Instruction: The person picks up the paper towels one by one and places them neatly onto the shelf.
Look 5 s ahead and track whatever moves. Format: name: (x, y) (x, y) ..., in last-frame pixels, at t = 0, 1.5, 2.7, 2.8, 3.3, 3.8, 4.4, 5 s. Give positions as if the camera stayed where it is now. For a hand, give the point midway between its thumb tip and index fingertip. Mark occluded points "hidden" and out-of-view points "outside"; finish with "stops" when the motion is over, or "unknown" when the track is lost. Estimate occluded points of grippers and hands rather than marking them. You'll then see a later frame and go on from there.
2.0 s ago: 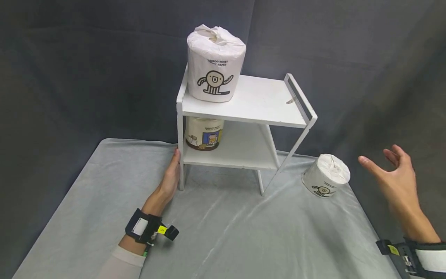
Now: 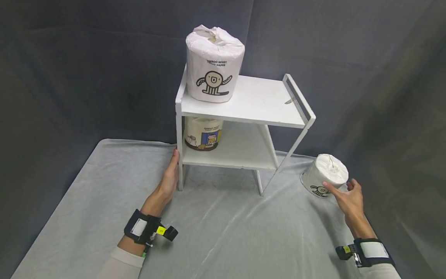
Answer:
right hand: (335, 180) (323, 168) (327, 170) (327, 170) (328, 171) (328, 172) (328, 174) (329, 176)

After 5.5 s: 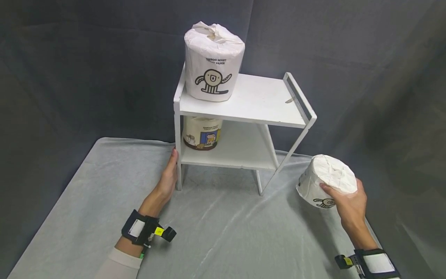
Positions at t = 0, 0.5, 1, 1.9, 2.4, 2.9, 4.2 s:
white wrapped paper roll with cartoon print: (326, 181) (325, 184) (322, 188) (324, 192) (329, 189) (333, 181) (333, 126)
right hand: (328, 178) (326, 181) (323, 186) (326, 190) (332, 188) (336, 181) (337, 125)

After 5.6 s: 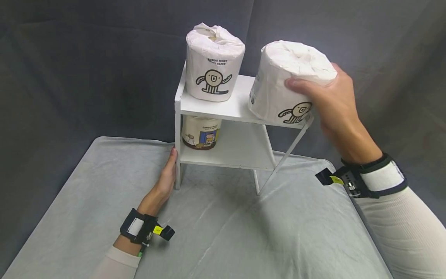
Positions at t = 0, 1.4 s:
white wrapped paper roll with cartoon print: (291, 83) (272, 75)
right hand: (292, 79) (272, 69)

